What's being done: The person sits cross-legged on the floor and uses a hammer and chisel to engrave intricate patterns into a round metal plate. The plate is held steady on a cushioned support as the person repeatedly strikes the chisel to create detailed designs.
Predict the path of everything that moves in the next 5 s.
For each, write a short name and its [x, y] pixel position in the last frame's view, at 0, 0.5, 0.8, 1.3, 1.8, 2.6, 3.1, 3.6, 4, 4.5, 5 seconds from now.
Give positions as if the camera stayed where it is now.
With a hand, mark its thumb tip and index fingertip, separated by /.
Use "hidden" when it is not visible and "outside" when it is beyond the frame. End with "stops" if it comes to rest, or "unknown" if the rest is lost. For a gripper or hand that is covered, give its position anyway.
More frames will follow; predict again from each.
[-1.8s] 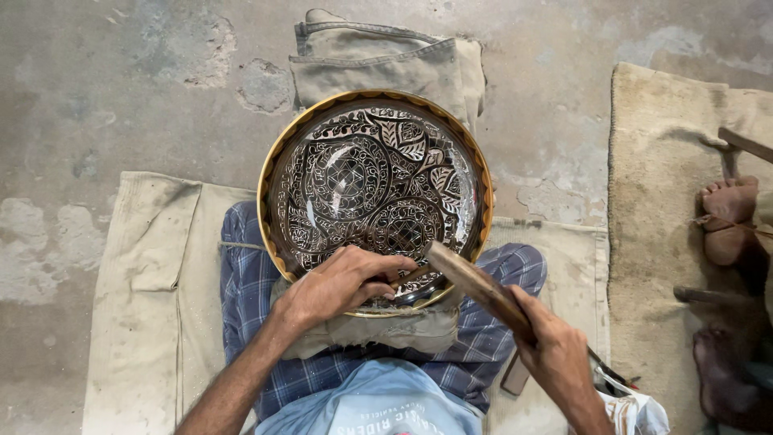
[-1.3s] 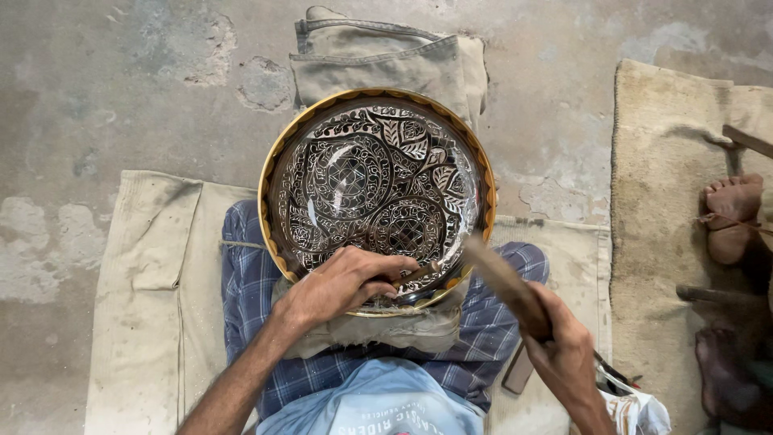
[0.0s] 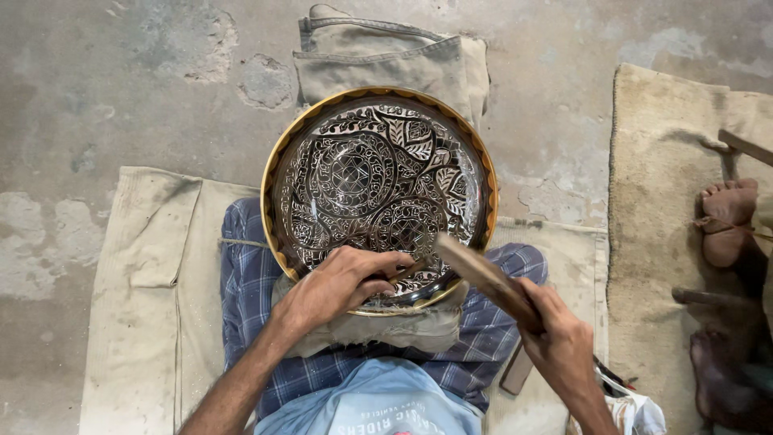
wooden mallet stick: [505, 294] [530, 289] [520, 296] [508, 285] [511, 290] [500, 289] [512, 274] [512, 247] [490, 231] [469, 211] [475, 213]
small metal chisel: [407, 272] [408, 270] [409, 268] [405, 268] [403, 266] [400, 264] [405, 261] [403, 259] [378, 252] [372, 252] [384, 253]
left hand: [392, 291]/[412, 257] [391, 290]/[410, 256] [391, 291]/[409, 256] [392, 290]/[408, 255] [388, 288]/[403, 253] [389, 285]/[405, 248] [395, 288]/[410, 252] [391, 286]/[403, 250] [384, 281]/[375, 242] [383, 280]/[368, 241] [388, 281]/[383, 244]
right hand: [522, 321]/[524, 282] [521, 318]/[533, 270] [515, 328]/[522, 275] [523, 320]/[530, 270] [522, 312]/[526, 271] [523, 322]/[520, 275] [517, 308]/[531, 260] [527, 293]/[529, 234] [521, 257]/[501, 207] [503, 252]/[484, 185] [506, 260]/[490, 192]

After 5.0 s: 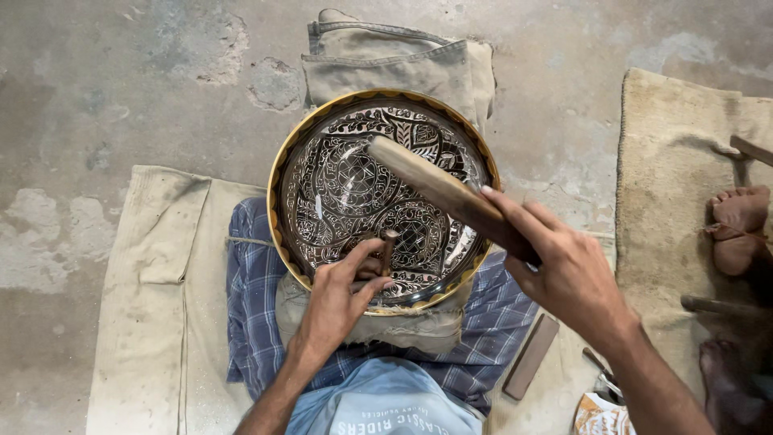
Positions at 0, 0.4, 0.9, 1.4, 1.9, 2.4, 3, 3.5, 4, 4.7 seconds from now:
wooden mallet stick: [478, 214] [519, 261] [519, 286] [522, 303] [516, 308] [521, 304] [533, 315] [512, 307] stops
small metal chisel: [388, 253] [410, 263] [420, 268] [425, 278] [425, 280] [426, 279] [424, 277] [421, 277] stops
left hand: [390, 281]/[387, 244] [398, 286]/[412, 252] [406, 292]/[427, 256] [408, 297]/[436, 264] [408, 296]/[436, 263] [409, 298]/[437, 264] [406, 297]/[432, 262] [406, 297]/[433, 265] [406, 295]/[430, 263] [404, 293]/[428, 260]
right hand: [508, 262]/[493, 193] [527, 294]/[532, 234] [530, 322]/[537, 272] [530, 338]/[530, 283] [535, 342]/[533, 292] [538, 336]/[543, 293] [526, 342]/[540, 290] [529, 344]/[527, 290] stops

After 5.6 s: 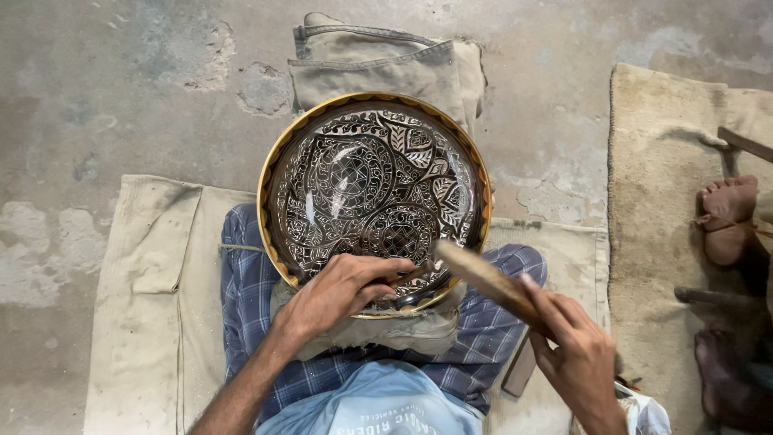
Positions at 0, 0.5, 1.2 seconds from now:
right hand: [531, 328]/[528, 283] [526, 335]/[520, 284] [518, 337]/[538, 281]

